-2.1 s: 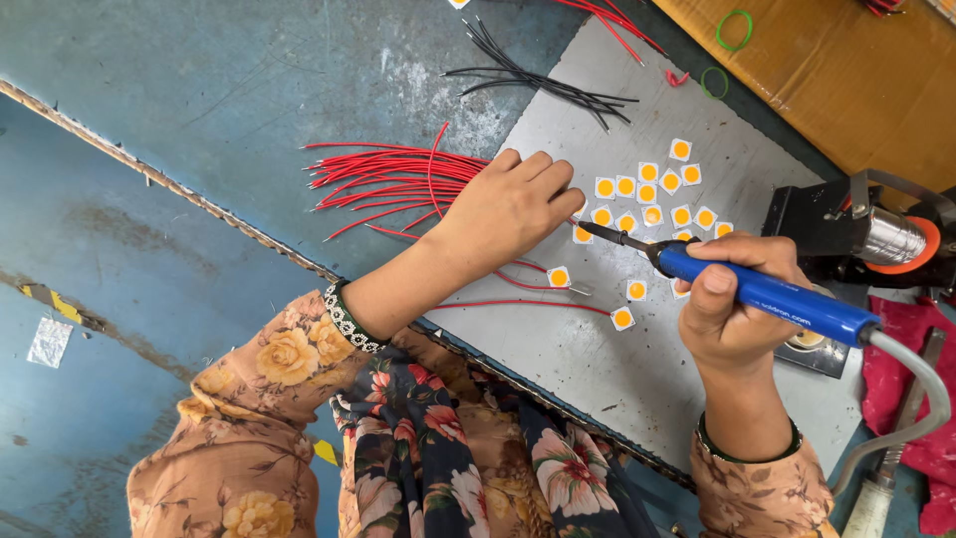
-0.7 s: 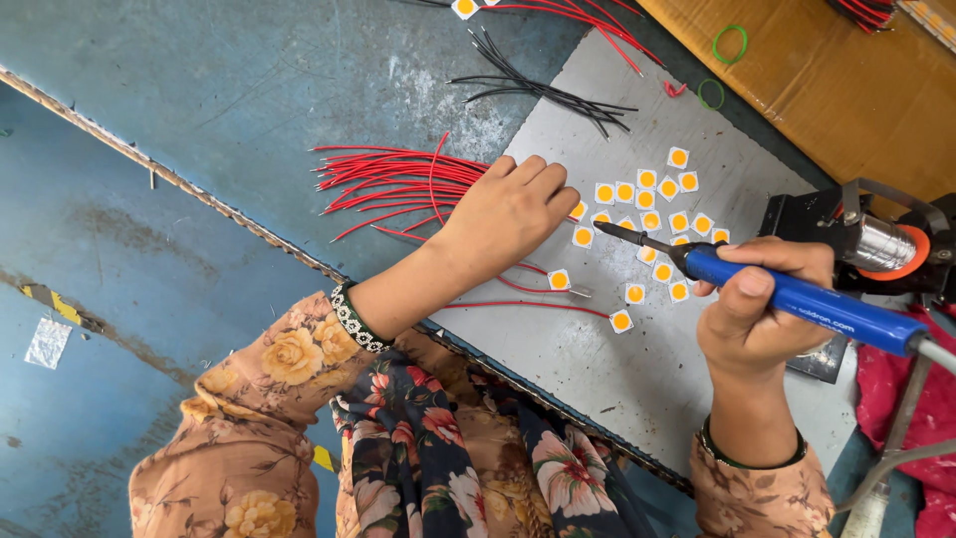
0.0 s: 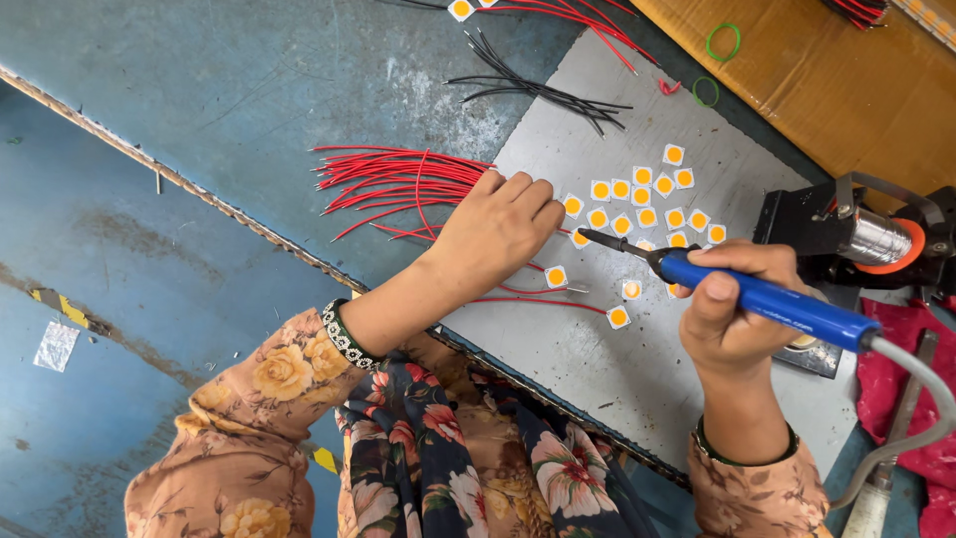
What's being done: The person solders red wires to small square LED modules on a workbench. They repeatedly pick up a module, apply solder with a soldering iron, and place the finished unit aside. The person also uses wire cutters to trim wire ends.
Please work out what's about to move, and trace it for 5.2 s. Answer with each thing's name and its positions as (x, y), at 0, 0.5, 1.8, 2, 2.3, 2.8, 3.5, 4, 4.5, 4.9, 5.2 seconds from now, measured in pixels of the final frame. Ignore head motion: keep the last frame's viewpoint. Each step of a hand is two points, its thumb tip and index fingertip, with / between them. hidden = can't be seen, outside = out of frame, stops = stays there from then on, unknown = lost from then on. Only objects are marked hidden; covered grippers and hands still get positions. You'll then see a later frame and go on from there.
blue soldering iron: (754, 296) (745, 295) (734, 295) (735, 295) (718, 302) (724, 303) (822, 320) (857, 334) (858, 303) stops
red wire: (515, 226) (515, 225) (509, 226) (509, 227) (508, 227) (506, 229) (538, 244) stops
red wire: hidden hidden hidden hidden hidden hidden hidden hidden (527, 180) (526, 200) (525, 188)
left hand: (538, 227)/(543, 219) (541, 229)/(544, 220) (545, 228)/(548, 218) (544, 228)/(548, 218) (543, 227)/(546, 219) (544, 227)/(543, 222) (474, 226)/(477, 218) (483, 198)/(483, 195) (561, 185)/(567, 178) (548, 210)/(562, 202) (546, 200)/(568, 190)
right hand: (712, 284)/(715, 255) (696, 284)/(704, 255) (689, 286)/(693, 256) (692, 286)/(698, 258) (668, 282)/(677, 261) (680, 286)/(689, 258) (861, 331)/(839, 298) (891, 333)/(856, 306) (886, 292)/(848, 273) (898, 293)/(856, 275) (899, 299)/(861, 273)

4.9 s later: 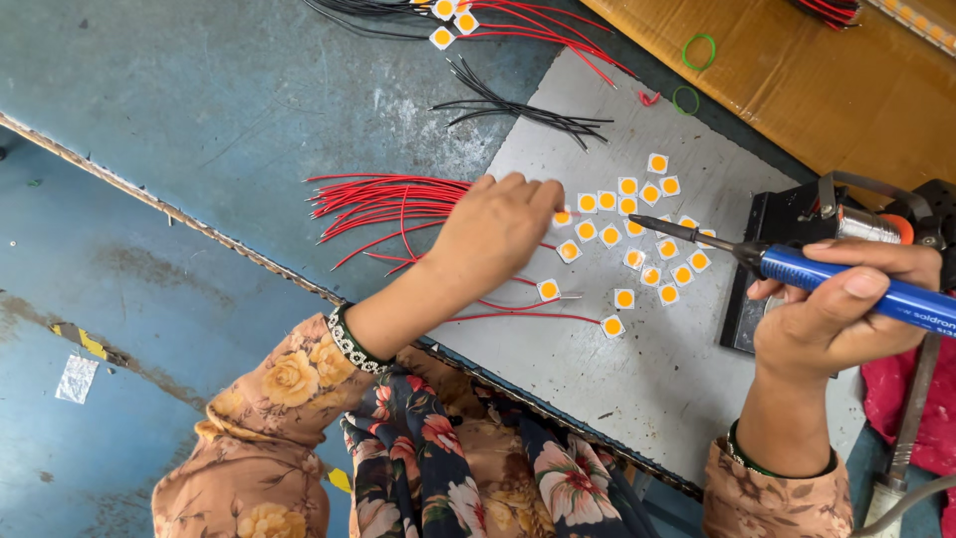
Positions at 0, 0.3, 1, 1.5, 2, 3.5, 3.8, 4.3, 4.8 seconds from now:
blue soldering iron: (834, 282) (835, 281) (802, 255) (754, 250) (744, 251) (756, 244) (746, 248) (734, 254) (739, 253)
red wire: (515, 208) (514, 197) (498, 188) (502, 197) (502, 196) (501, 208) stops
left hand: (537, 216)/(549, 209) (534, 207)/(555, 196) (556, 203)/(554, 196) (554, 199)/(549, 198) (556, 199)/(548, 198) (547, 215)/(543, 211) stops
right hand: (867, 275)/(834, 262) (867, 280)/(837, 259) (766, 240)/(756, 226) (704, 241)/(713, 217) (694, 239)/(703, 215) (714, 229)/(714, 218) (704, 235)/(704, 223) (694, 242)/(695, 229) (697, 240)/(701, 227)

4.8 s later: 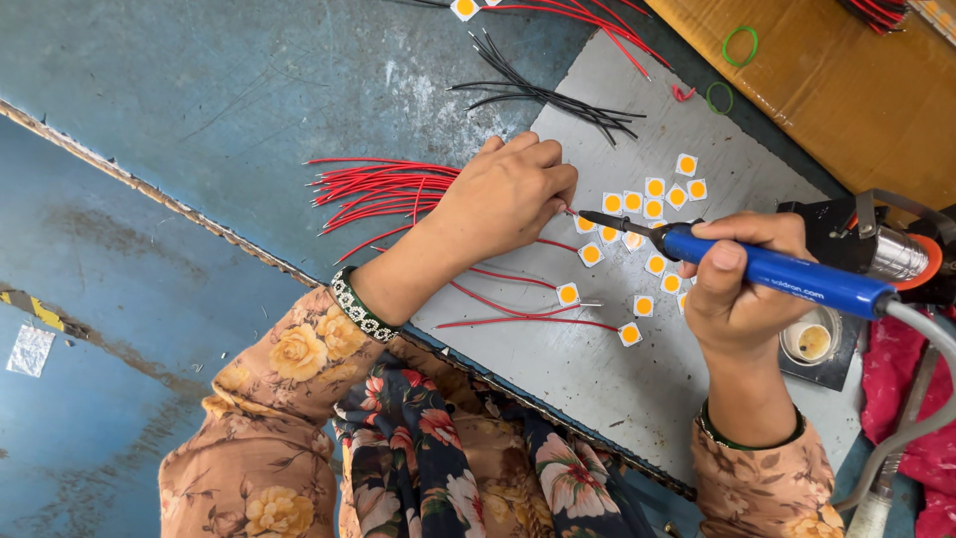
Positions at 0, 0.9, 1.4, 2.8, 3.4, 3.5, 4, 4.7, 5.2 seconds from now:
blue soldering iron: (759, 266) (751, 267) (749, 271) (903, 272) (881, 328) (876, 327) (855, 318) (861, 321) (862, 316)
bunch of LED modules with red wires: (548, 288) (548, 288) (548, 288) (548, 288) (548, 288) (548, 288) (558, 272) (542, 268) (537, 276)
left hand: (561, 207)/(557, 203) (560, 206)/(560, 200) (558, 204)/(560, 200) (558, 205)/(565, 193) (549, 201)/(550, 203) (550, 207)/(551, 208) (527, 279)/(558, 202) (513, 249)/(511, 247) (516, 259)/(513, 252)
right hand: (718, 250)/(718, 235) (713, 251)/(712, 235) (709, 255)/(706, 237) outside/(913, 295) outside/(905, 344) outside/(902, 341) (941, 367)/(883, 330) (950, 368)/(898, 327) (951, 360)/(891, 322)

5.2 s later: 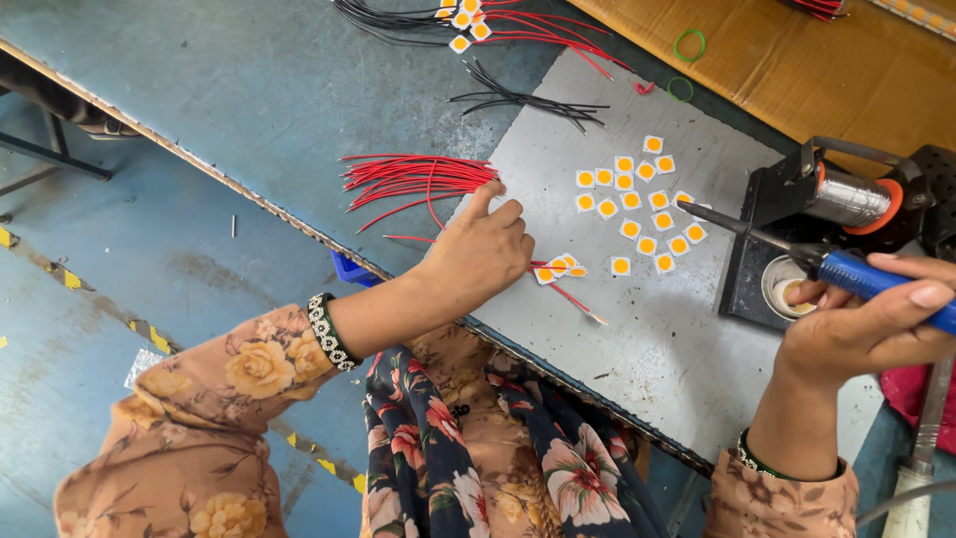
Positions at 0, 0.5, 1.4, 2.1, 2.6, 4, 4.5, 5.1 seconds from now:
blue soldering iron: (844, 269) (855, 275) (854, 277) (849, 268) (906, 305) (903, 307) (885, 300) (878, 299)
bunch of LED modules with red wires: (529, 267) (530, 279) (414, 89) (398, 109) stops
red wire: hidden hidden hidden hidden hidden (552, 260) (536, 236) (540, 265)
square white and yellow LED module: (620, 266) (620, 266) (620, 266) (620, 266) (620, 266) (593, 288) stops
left hand: (508, 254)/(506, 248) (507, 258)/(499, 258) (395, 65)/(387, 70) (428, 197)/(423, 158) (470, 192)/(462, 188) (585, 297)/(590, 268) (573, 244)/(582, 236) (583, 309)/(582, 268)
right hand: (932, 295)/(879, 274) (946, 292)/(886, 277) (942, 302)/(879, 286) (930, 304)/(874, 284) outside/(893, 286) (953, 304)/(890, 286) (949, 310)/(897, 290) (948, 311)/(901, 289)

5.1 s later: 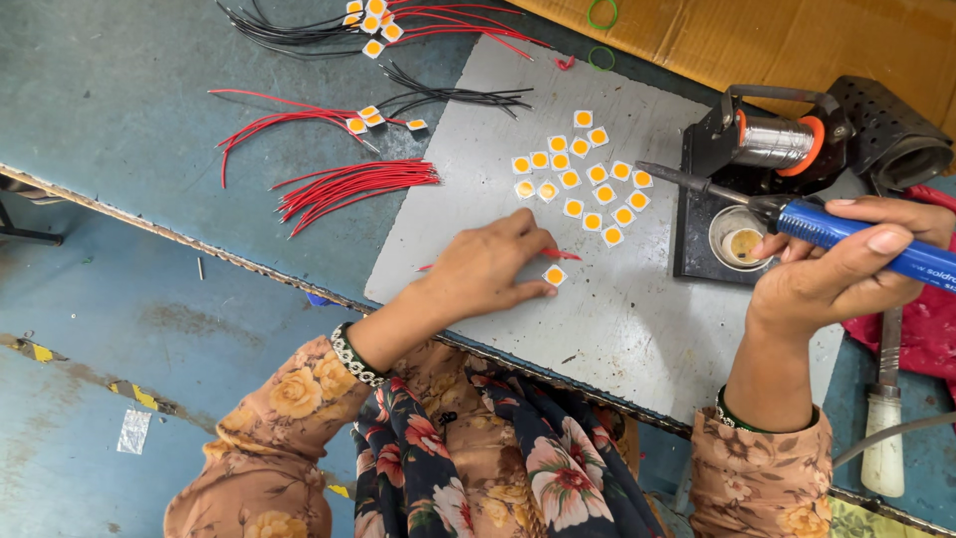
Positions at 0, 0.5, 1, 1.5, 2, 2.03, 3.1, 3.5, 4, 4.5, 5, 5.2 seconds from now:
blue soldering iron: (829, 232) (822, 227) (804, 219) (796, 228) (739, 287) (733, 289) (679, 315) (675, 315) (664, 327) (660, 326) (641, 333) (678, 331)
red wire: (500, 254) (439, 215) (457, 241) (448, 230) (456, 265) stops
left hand: (549, 290)/(544, 250) (504, 212)/(495, 202) (498, 253)/(496, 236) (482, 238)/(491, 220) (520, 285)/(523, 275) (520, 284)/(523, 275) (519, 280)/(521, 273) (517, 278)/(519, 275) (508, 282)/(518, 272) stops
right hand: (894, 232)/(853, 217) (899, 226)/(846, 216) (889, 222)/(840, 217) (885, 240)/(842, 224) (759, 284)/(742, 256) (751, 290)/(736, 260) (642, 310)/(647, 280) (636, 315)/(640, 283) (624, 323)/(631, 291) (614, 319)/(624, 290) (590, 330)/(604, 298) (640, 316)/(647, 285)

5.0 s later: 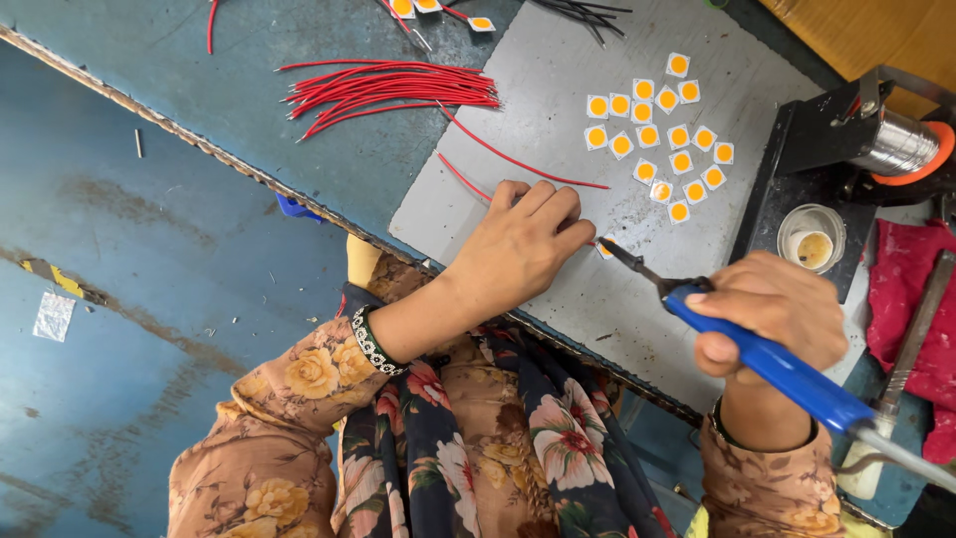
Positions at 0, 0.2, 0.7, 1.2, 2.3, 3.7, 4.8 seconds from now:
blue soldering iron: (759, 350) (801, 355) (835, 320) (945, 267) outside (923, 257) (876, 289)
red wire: (511, 214) (510, 214) (511, 217) (518, 225) (535, 235) stops
square white and yellow LED module: (678, 211) (678, 211) (678, 211) (678, 211) (677, 243) (617, 235) (617, 235)
left hand: (563, 245)/(580, 235) (564, 244)/(581, 234) (565, 244)/(579, 235) (575, 256)/(581, 244) (657, 248)/(664, 219) (550, 178)/(550, 157) (589, 176)/(589, 164)
right hand: (702, 338)/(704, 295) (768, 334)/(759, 289) (865, 331)/(843, 283) outside outside outside/(952, 251) outside/(912, 274)

